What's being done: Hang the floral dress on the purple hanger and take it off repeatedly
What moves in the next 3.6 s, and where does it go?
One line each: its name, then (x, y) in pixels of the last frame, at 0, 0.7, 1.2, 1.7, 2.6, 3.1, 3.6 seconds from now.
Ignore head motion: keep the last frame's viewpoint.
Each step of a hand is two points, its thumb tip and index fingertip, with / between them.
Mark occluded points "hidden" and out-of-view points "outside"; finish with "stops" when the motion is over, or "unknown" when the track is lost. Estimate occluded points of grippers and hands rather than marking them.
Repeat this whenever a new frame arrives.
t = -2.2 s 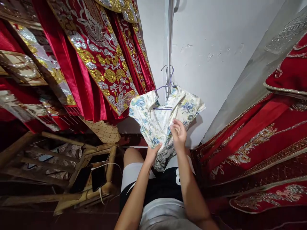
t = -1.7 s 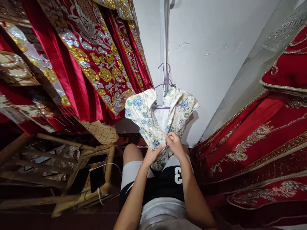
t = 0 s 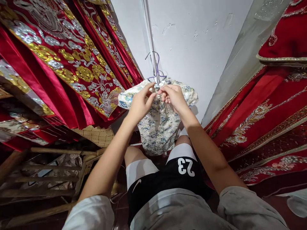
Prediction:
white floral dress: (158, 118) (164, 116) (164, 110) (169, 118) (164, 126) (158, 127) (160, 120)
purple wire hanger: (157, 78) (157, 78) (157, 78) (157, 78) (157, 78) (157, 78) (161, 87)
left hand: (157, 95)/(158, 89) (144, 77)/(150, 82) (140, 73)/(139, 77) (139, 124)/(141, 120) (158, 134)/(158, 135) (125, 118)/(130, 119) (133, 92)/(139, 90)
right hand: (160, 88)/(159, 94) (160, 100)/(159, 107) (164, 103)/(165, 109) (171, 127)/(171, 131) (162, 95)/(164, 93) (169, 95)/(167, 95) (171, 103)/(169, 105)

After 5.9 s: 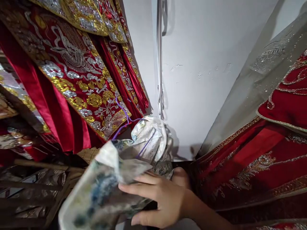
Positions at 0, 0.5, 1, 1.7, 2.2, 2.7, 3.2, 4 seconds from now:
white floral dress: (122, 169) (147, 149) (155, 151) (155, 148) (153, 148) (155, 147) (152, 147) (159, 136)
right hand: outside/(116, 187) (166, 174)/(158, 175) (165, 168)/(165, 179) (168, 170)/(169, 180) (165, 168)/(166, 170) (165, 166)/(167, 176) (164, 167)/(165, 175) (159, 120)/(159, 125)

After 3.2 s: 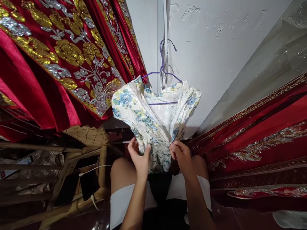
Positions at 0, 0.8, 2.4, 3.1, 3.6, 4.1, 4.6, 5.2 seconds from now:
white floral dress: (156, 125) (165, 111) (166, 134) (162, 124) (158, 125) (154, 130) (160, 129) (165, 129)
purple wire hanger: (162, 84) (162, 84) (162, 84) (162, 84) (167, 85) (167, 85) (169, 85) (176, 83)
left hand: (150, 145)/(137, 138) (159, 112)/(160, 103) (158, 140)/(156, 141) (130, 109)/(134, 104) (128, 111)/(129, 95) (125, 104)/(119, 101) (136, 91)/(140, 90) (143, 95)/(144, 97)
right hand: (171, 144)/(171, 151) (166, 91)/(165, 97) (170, 110)/(170, 106) (180, 104)/(181, 106) (178, 106)/(179, 107) (178, 108)/(178, 108) (180, 108)/(182, 96) (173, 120)/(166, 120)

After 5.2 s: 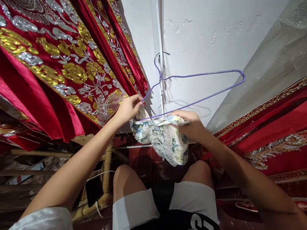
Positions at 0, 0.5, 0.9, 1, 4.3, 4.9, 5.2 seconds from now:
white floral dress: (163, 137) (139, 168) (133, 158) (133, 158) (166, 129) (158, 128) (155, 126)
purple wire hanger: (173, 91) (178, 87) (170, 91) (171, 91) (175, 78) (164, 92) (164, 92)
left hand: (142, 104)/(143, 105) (148, 106)/(150, 107) (147, 106)/(150, 107) (146, 105)/(149, 106) (127, 117)/(138, 117) (158, 152)/(153, 143) (162, 154)/(157, 143)
right hand: (169, 129)/(163, 128) (136, 173)/(116, 173) (127, 174)/(116, 172) (130, 173)/(114, 173) (214, 88)/(211, 96) (193, 135)/(189, 136) (164, 147)/(169, 153)

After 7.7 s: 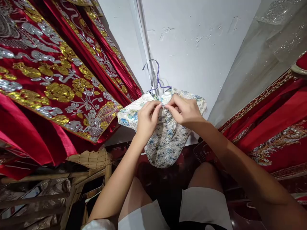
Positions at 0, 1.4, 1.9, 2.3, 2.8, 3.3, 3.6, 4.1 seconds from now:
white floral dress: (163, 128) (163, 126) (157, 123) (166, 123) (175, 141) (190, 165) (193, 170) (173, 144)
left hand: (163, 105)/(164, 105) (162, 103)/(164, 107) (110, 104)/(115, 109) (132, 132)/(133, 126) (157, 137)/(158, 142) (200, 164)/(208, 166) (196, 164)/(199, 139) (155, 149)/(148, 155)
right hand: (167, 106)/(170, 110) (160, 111)/(165, 113) (169, 126)/(173, 130) (180, 146)/(181, 150) (189, 148)/(192, 154) (205, 139)/(184, 145) (194, 163)/(190, 155) (190, 104)/(187, 92)

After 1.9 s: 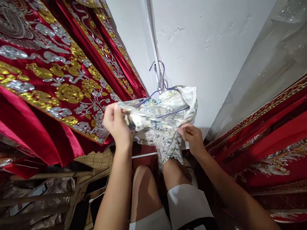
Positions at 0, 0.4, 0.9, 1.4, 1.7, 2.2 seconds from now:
white floral dress: (164, 125) (172, 124) (182, 144) (200, 170) (203, 175) (180, 147)
left hand: (118, 105)/(122, 110) (137, 134)/(138, 127) (164, 139)/(164, 144) (212, 169)/(220, 172) (206, 169)/(209, 143) (161, 152)/(154, 157)
right hand: (176, 128)/(180, 132) (187, 148)/(188, 153) (197, 151)/(199, 157) (215, 142)/(191, 148) (203, 168)/(198, 159) (198, 105)/(195, 93)

